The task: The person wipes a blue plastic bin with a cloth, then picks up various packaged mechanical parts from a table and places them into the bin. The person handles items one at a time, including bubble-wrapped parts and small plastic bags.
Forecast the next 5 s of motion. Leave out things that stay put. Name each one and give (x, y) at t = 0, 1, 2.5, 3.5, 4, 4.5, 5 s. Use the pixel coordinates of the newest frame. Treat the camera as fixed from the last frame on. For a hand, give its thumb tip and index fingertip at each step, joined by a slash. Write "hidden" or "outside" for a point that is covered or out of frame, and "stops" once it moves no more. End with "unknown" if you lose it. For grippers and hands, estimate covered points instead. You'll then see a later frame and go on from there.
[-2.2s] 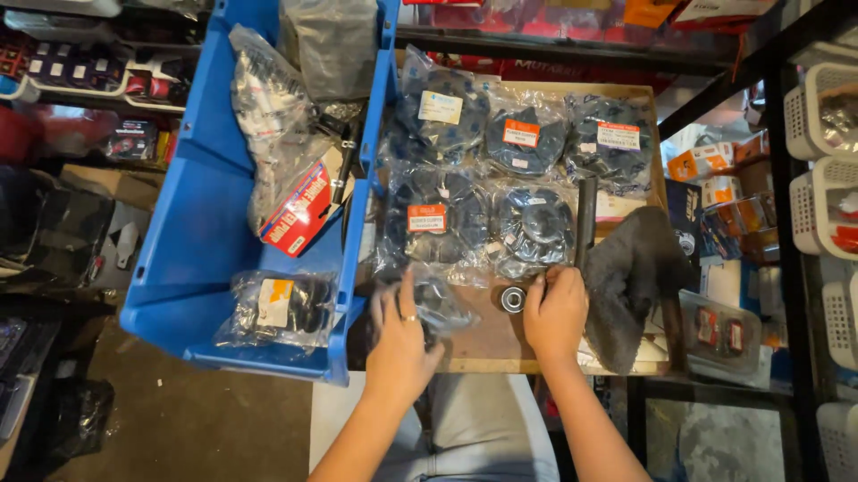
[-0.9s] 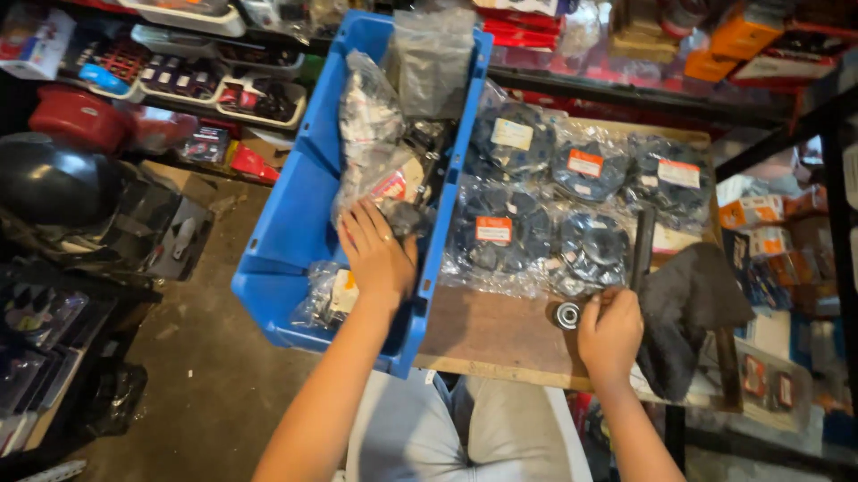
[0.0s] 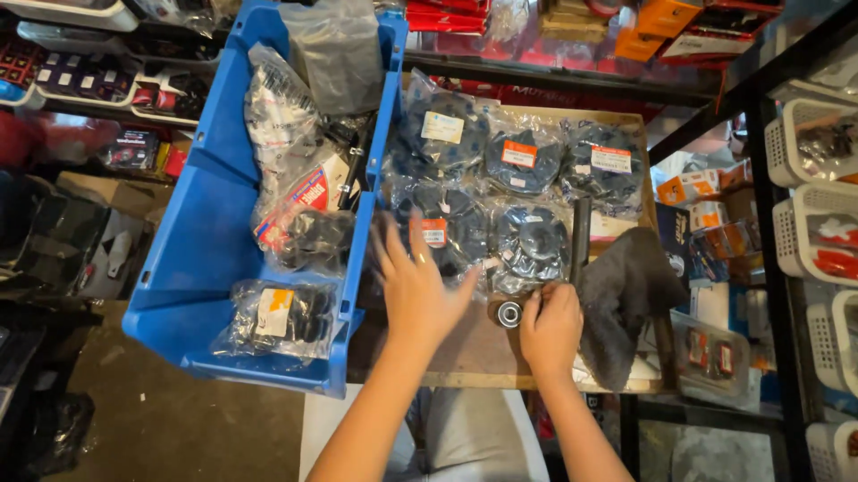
bagged black rubber damper with orange label: (436, 230) (401, 344) (271, 305) (255, 153) (279, 107) (328, 110) (325, 148)
left hand: (479, 278)/(418, 219) (417, 409)/(299, 354) (273, 365)/(242, 338) (297, 186)/(273, 124) (297, 147)/(300, 87) (357, 93)/(357, 53) (355, 135)/(353, 96)

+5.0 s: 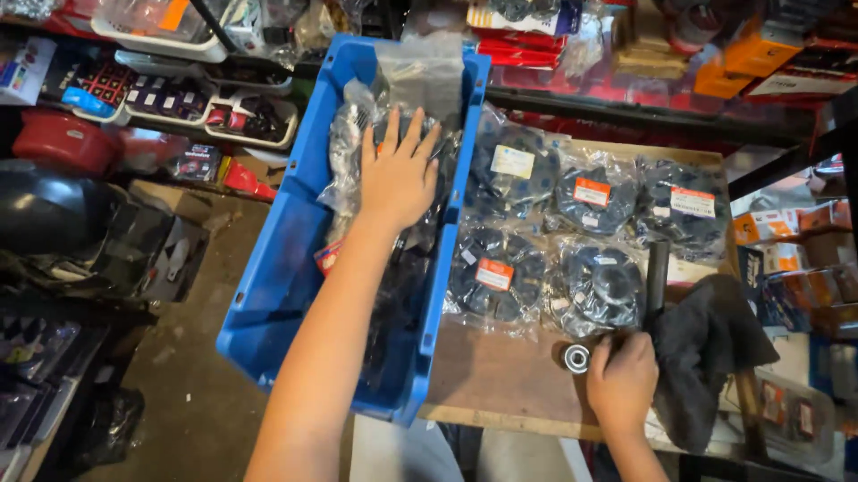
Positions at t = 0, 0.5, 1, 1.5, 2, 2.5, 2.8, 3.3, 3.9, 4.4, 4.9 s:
bagged black rubber damper with orange label: (395, 171) (392, 148) (390, 161) (395, 158) (395, 158) (395, 158) hidden hidden hidden hidden hidden
bagged black rubber damper with orange label: (497, 277) (497, 277) (497, 277) (497, 277) (505, 275) (575, 340) (456, 193) (398, 150) (400, 138) (389, 139) (389, 139)
left hand: (433, 164)/(435, 125) (425, 145)/(425, 105) (439, 171)/(443, 125) (559, 315)/(547, 261) (532, 314)/(495, 257) (569, 375)/(530, 310) (512, 274)/(389, 180) (432, 230)/(437, 152) (405, 232)/(457, 127) (563, 291)/(550, 256) (692, 218)/(699, 184)

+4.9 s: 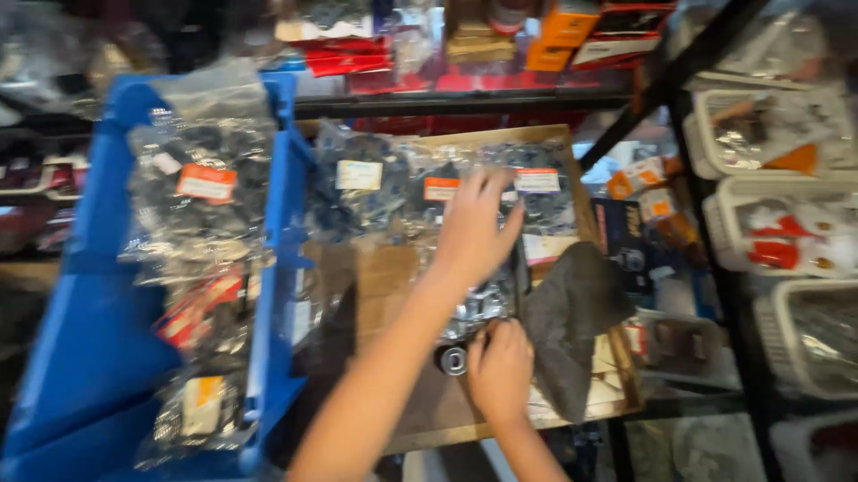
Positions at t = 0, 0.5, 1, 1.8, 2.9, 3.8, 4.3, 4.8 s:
bagged black part with orange, white and purple label: (535, 186) (538, 191) (560, 205) (216, 124) (169, 207) (179, 199) stops
clear bag of round black parts with small white stickers: (476, 303) (476, 303) (476, 303) (476, 303) (476, 303) (462, 292) (462, 280) (107, 342)
left hand: (514, 207)/(510, 175) (541, 201)/(493, 177) (577, 191)/(544, 168) (151, 141)/(187, 145) (220, 175)/(176, 128) (449, 307)/(407, 304) (465, 302)/(435, 293) (50, 363)/(22, 333)
right hand: (480, 339)/(488, 336) (484, 342)/(495, 332) (482, 347)/(491, 339) (488, 342)/(500, 342) (479, 345)/(492, 344) (489, 352)/(497, 340) (492, 360)/(500, 324) (489, 363)/(499, 333)

